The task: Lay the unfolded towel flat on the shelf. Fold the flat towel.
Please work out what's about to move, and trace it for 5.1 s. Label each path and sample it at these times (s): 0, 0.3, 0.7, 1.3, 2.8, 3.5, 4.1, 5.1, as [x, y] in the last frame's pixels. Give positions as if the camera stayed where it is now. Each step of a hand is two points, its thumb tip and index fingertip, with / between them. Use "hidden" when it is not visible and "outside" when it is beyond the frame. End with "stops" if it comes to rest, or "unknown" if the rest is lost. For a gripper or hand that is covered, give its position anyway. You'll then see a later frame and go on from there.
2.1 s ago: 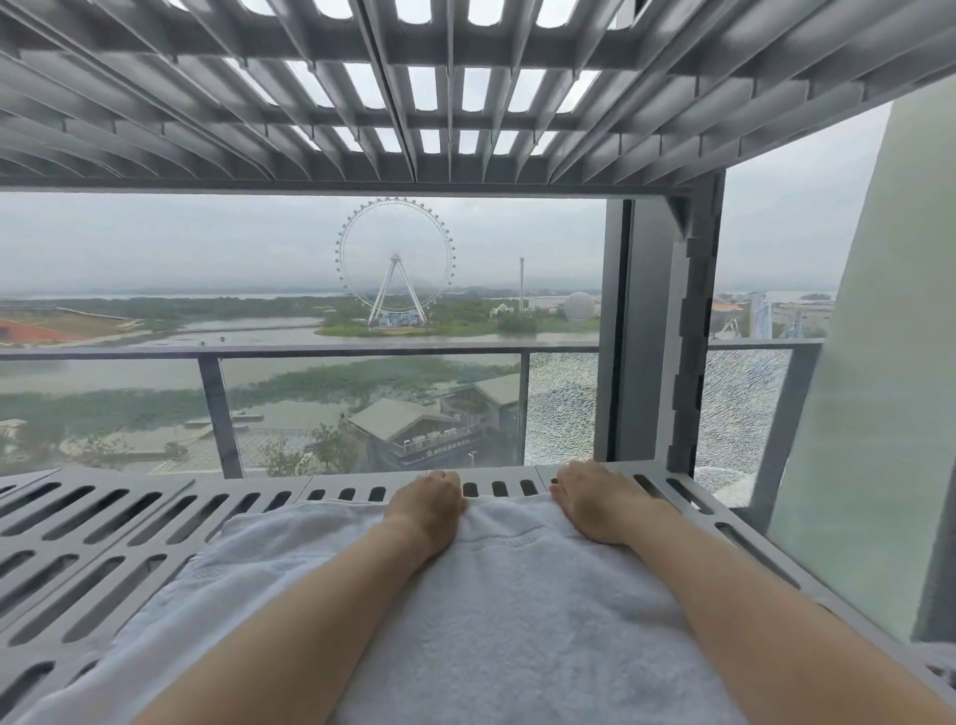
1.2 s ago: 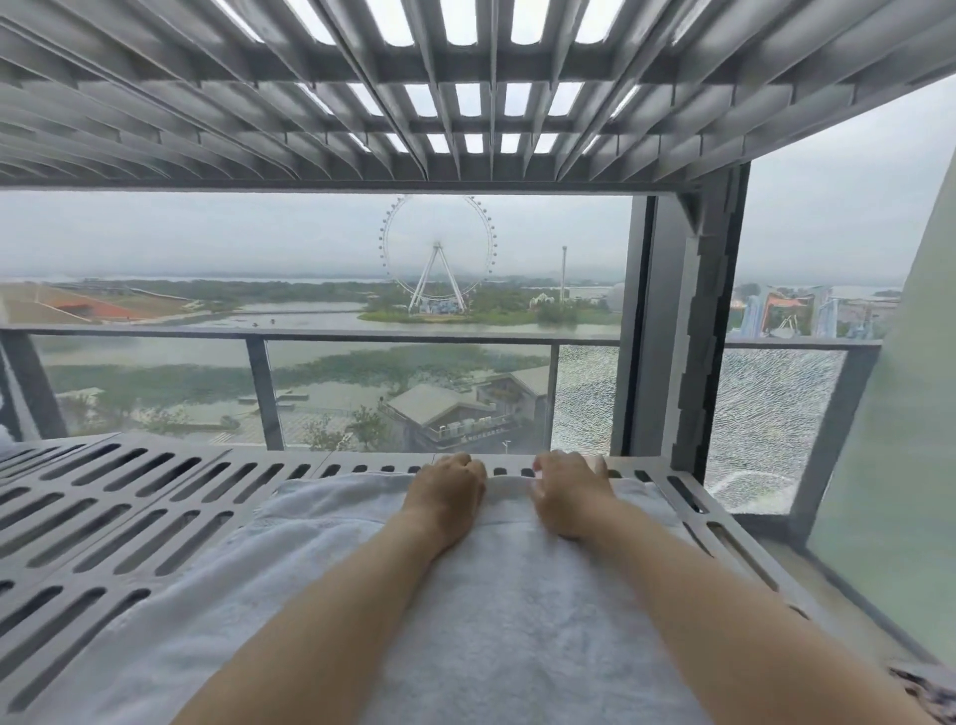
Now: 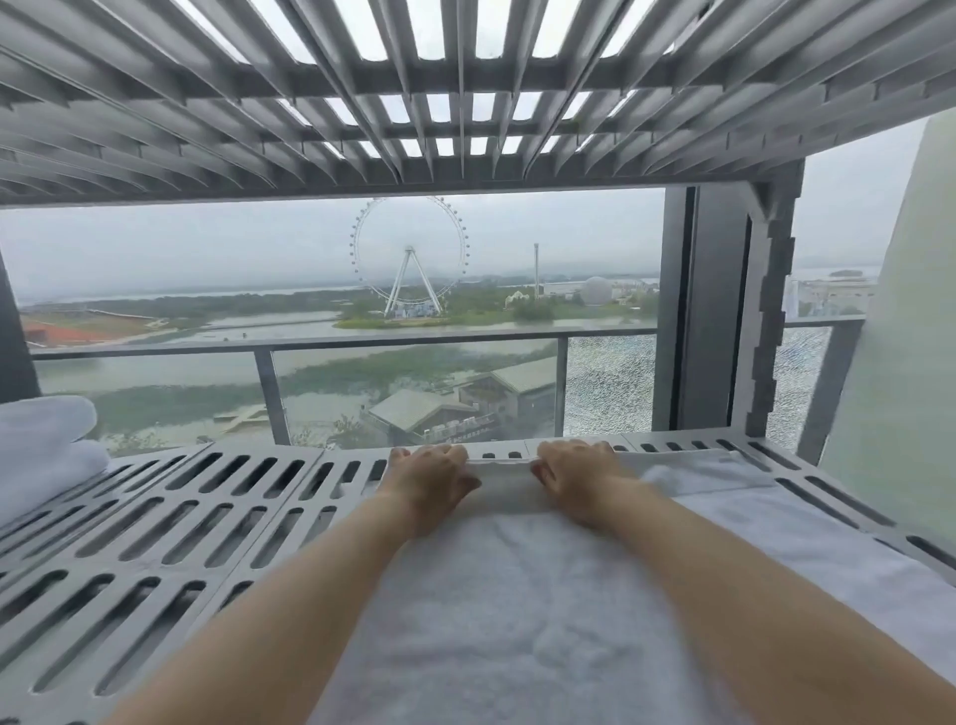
white towel: [612, 598] [599, 600] [528, 565] [507, 561] [534, 610] [569, 657] outside [501, 560]
left hand: [477, 473]/[456, 467] [438, 471]/[420, 471] [386, 459]/[381, 451] [431, 526]/[427, 485] [580, 676]/[547, 588] outside/[565, 696] outside [360, 528]/[390, 526]
right hand: [535, 460]/[542, 468] [501, 457]/[513, 468] [470, 446]/[480, 430] [455, 495]/[456, 473] [602, 693]/[583, 602] outside/[639, 694] outside [634, 497]/[651, 532]

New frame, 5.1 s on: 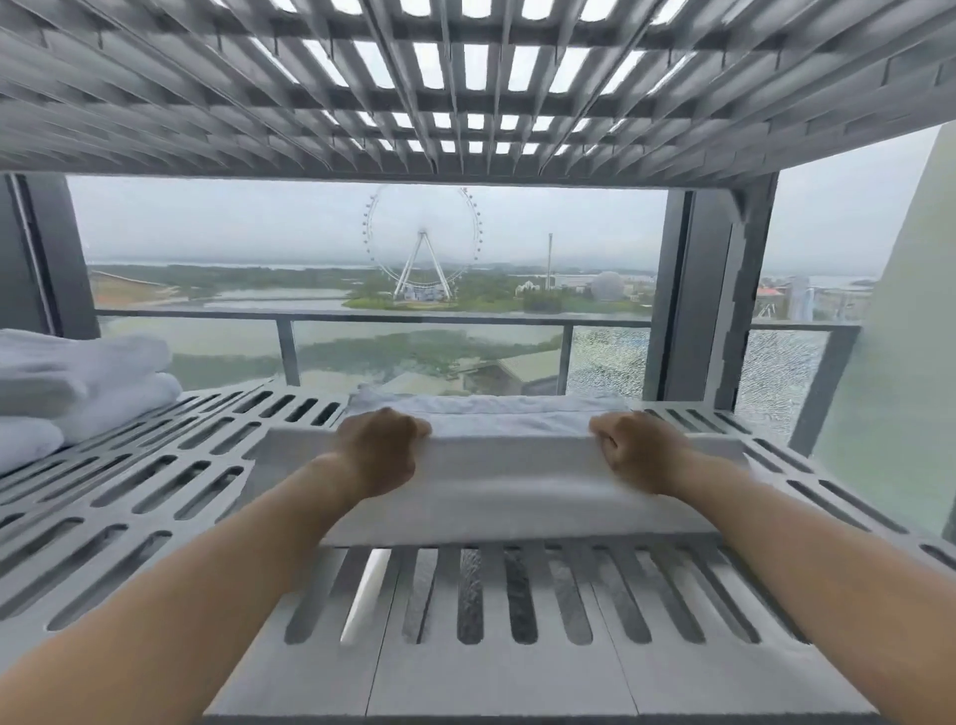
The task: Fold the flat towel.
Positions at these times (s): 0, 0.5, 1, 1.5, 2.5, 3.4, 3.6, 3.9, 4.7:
white towel: [500, 466] [494, 455] [503, 495] [520, 488] [509, 493] [512, 502] [521, 500] [529, 497] [521, 489]
left hand: [397, 436]/[418, 439] [437, 450]/[415, 464] [431, 488]/[392, 511] [425, 464]/[390, 489] [486, 538]/[487, 493] [634, 543]/[598, 506] [638, 528]/[619, 493] [630, 535]/[613, 493] [462, 502]/[466, 474]
right hand: [604, 429]/[613, 452] [570, 437]/[579, 452] [597, 473]/[632, 502] [613, 439]/[659, 459] [549, 539]/[530, 497] [668, 541]/[653, 496] [660, 537]/[636, 498] [642, 497]/[620, 468] [500, 492]/[503, 465]

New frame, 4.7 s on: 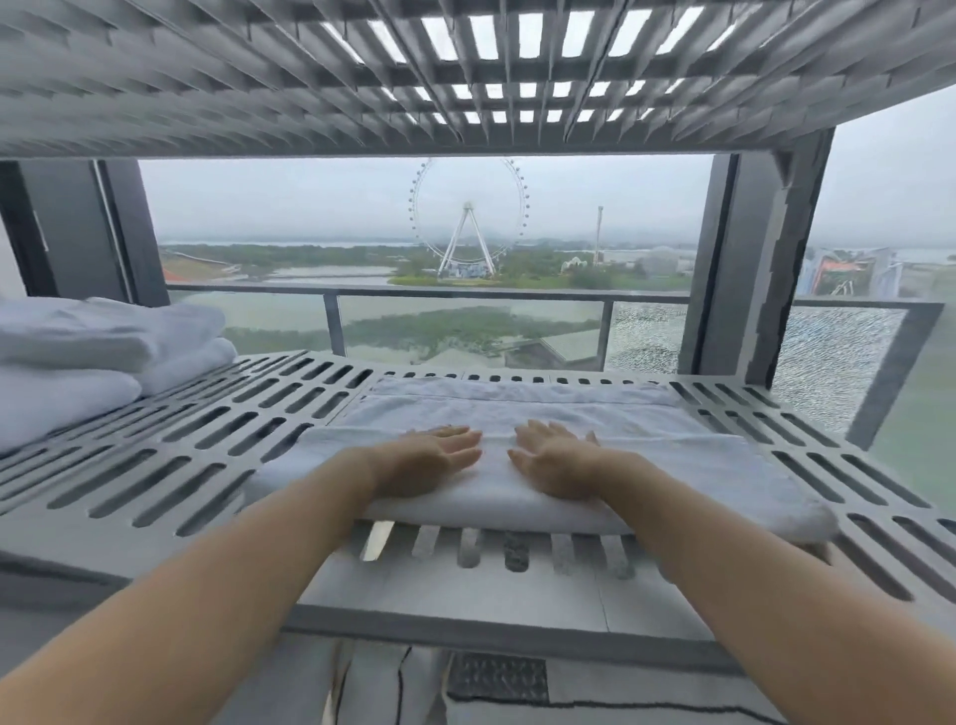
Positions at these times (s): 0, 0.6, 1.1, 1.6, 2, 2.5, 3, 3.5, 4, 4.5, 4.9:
white towel: [530, 448] [508, 446] [505, 451] [517, 458] [520, 450] [531, 467] [527, 454] [521, 451] [514, 477] [524, 481] [520, 488]
left hand: [472, 456]/[480, 433] [412, 403]/[397, 415] [440, 478]/[458, 437] [456, 451]/[471, 425] [477, 420]/[467, 421] [496, 383]/[496, 376] [486, 379]/[475, 372] [403, 381]/[435, 389] [350, 461]/[381, 462] [399, 487]/[438, 465] [424, 521]/[425, 485]
right hand: [508, 449]/[516, 426] [492, 425]/[503, 428] [462, 461]/[475, 433] [559, 441]/[570, 424] [569, 417]/[573, 415] [568, 393]/[564, 377] [561, 389]/[578, 381] [638, 404]/[624, 393] [711, 493]/[673, 469] [640, 517]/[611, 487] [652, 525]/[624, 492]

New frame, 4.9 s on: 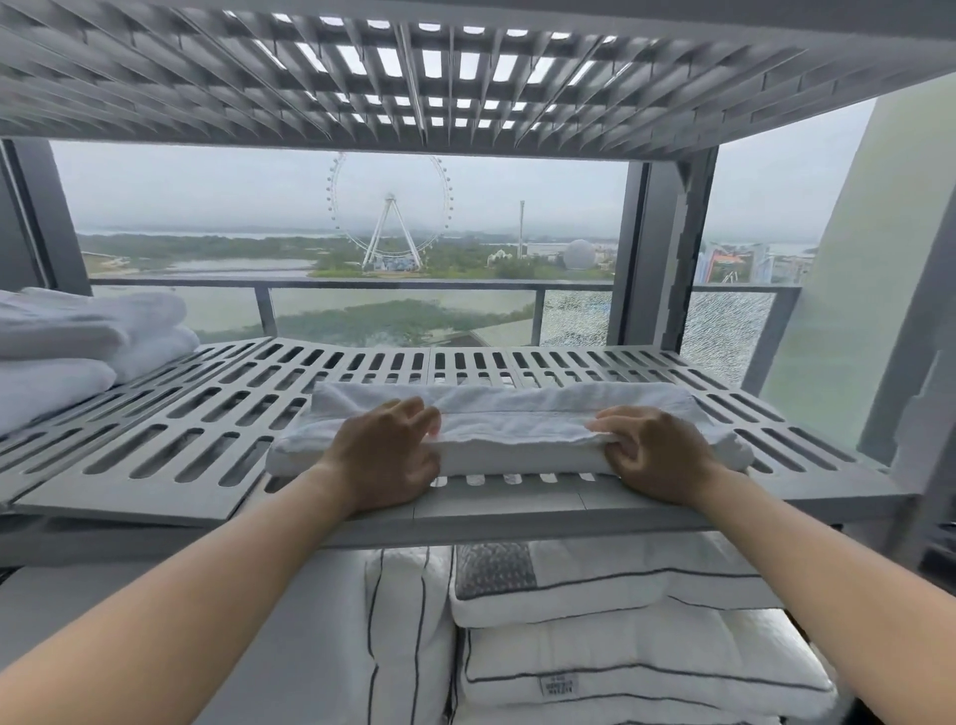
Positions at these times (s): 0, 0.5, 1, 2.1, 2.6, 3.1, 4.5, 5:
white towel: [511, 426] [508, 401] [507, 377] [522, 373] [519, 373] [522, 376] [527, 380] [515, 379]
left hand: [439, 456]/[435, 430] [456, 425]/[447, 397] [556, 399]/[538, 377] [604, 392]/[606, 386] [615, 396]/[622, 395] [612, 397]/[618, 396] [529, 395]/[533, 373] [395, 398]/[403, 398]
right hand: [609, 444]/[587, 424] [599, 413]/[575, 395] [588, 391]/[573, 382] [645, 390]/[633, 380] [661, 388]/[643, 385] [675, 388]/[663, 390] [547, 379]/[536, 371] [419, 397]/[424, 387]

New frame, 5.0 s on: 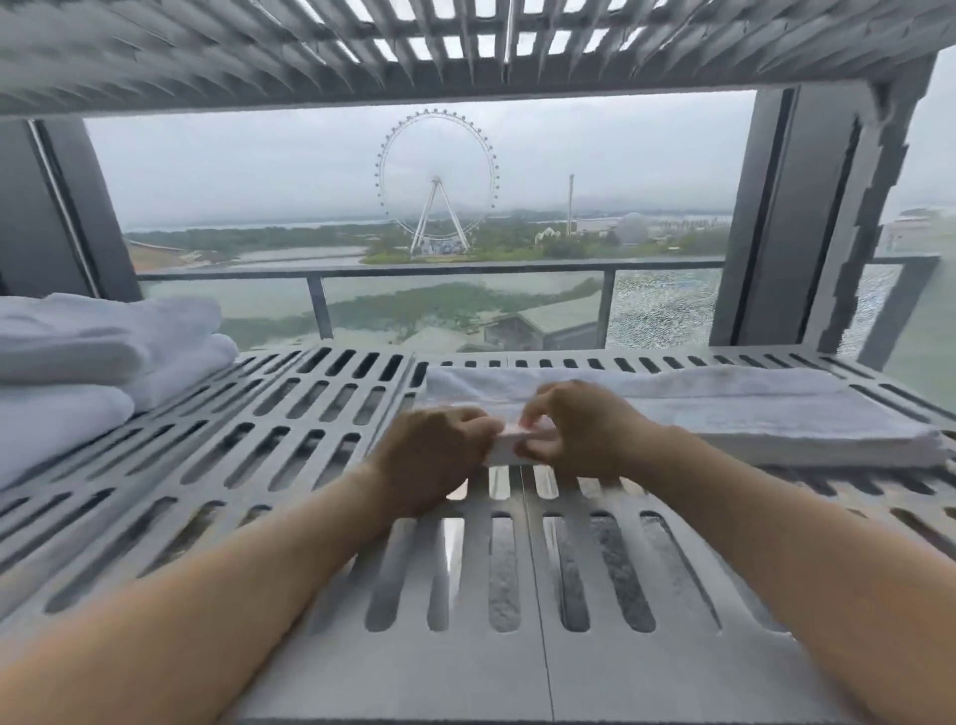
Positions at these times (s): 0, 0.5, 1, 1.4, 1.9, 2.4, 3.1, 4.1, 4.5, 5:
white towel: [657, 417] [634, 411] [633, 413] [633, 412] [635, 413] [627, 414] [601, 413] stops
left hand: [480, 443]/[490, 439] [443, 413]/[481, 402] [432, 417]/[476, 418] [473, 387]/[476, 398] [521, 414]/[502, 377] [452, 383]/[461, 368] [397, 423]/[406, 417] [404, 412]/[408, 407] [409, 417]/[413, 414] [405, 426]/[436, 398]
right hand: [513, 440]/[516, 422] [514, 427]/[535, 420] [515, 424]/[518, 423] [524, 383]/[505, 378] [535, 400]/[548, 378] [520, 392]/[521, 378] [426, 419]/[444, 412] [442, 403]/[419, 396] [423, 432]/[437, 437] [478, 424]/[467, 419]

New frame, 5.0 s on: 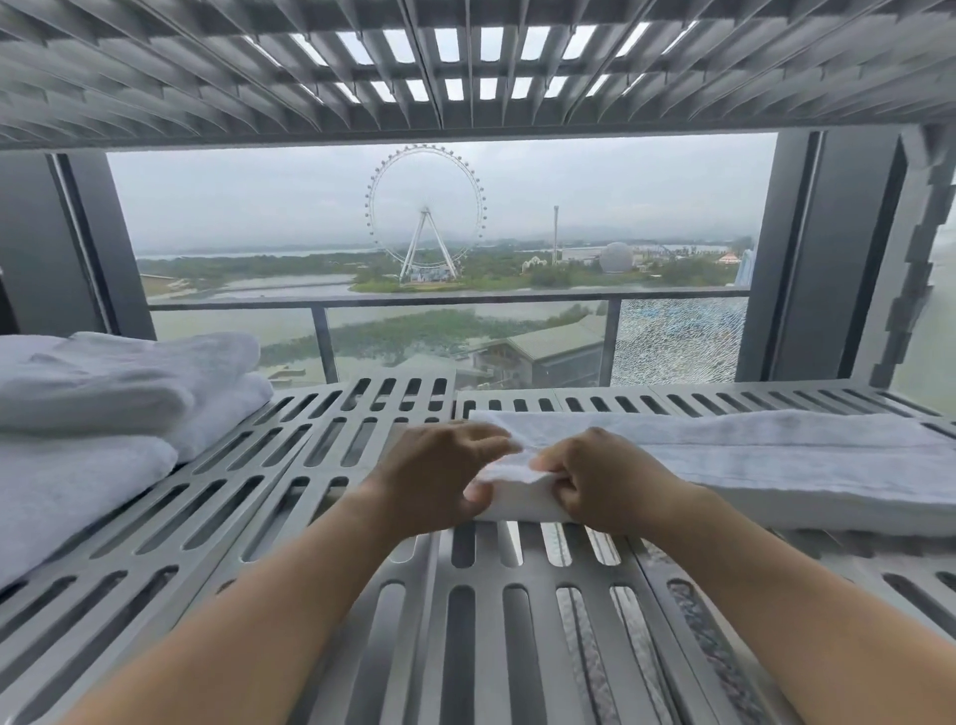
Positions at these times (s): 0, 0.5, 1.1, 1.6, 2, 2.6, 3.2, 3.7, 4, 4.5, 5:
white towel: [705, 465] [739, 470] [693, 467] [689, 477] [694, 475] [756, 471] [751, 483] [746, 485] stops
left hand: [490, 479]/[521, 448] [603, 418]/[591, 419] [676, 446]/[665, 420] [769, 462]/[737, 422] [754, 458]/[703, 424] [626, 524]/[597, 464] [501, 538]/[524, 486] [451, 515]/[465, 478] [471, 513]/[481, 498] [472, 489]/[490, 485] [492, 482]/[525, 476]
right hand: [567, 476]/[548, 469] [651, 416]/[625, 418] [705, 440]/[692, 418] [742, 444]/[712, 425] [767, 428]/[746, 409] [635, 476]/[621, 467] [530, 547]/[538, 505] [511, 535]/[539, 530] [510, 518]/[501, 492] [496, 465]/[519, 497] [541, 530]/[556, 531]

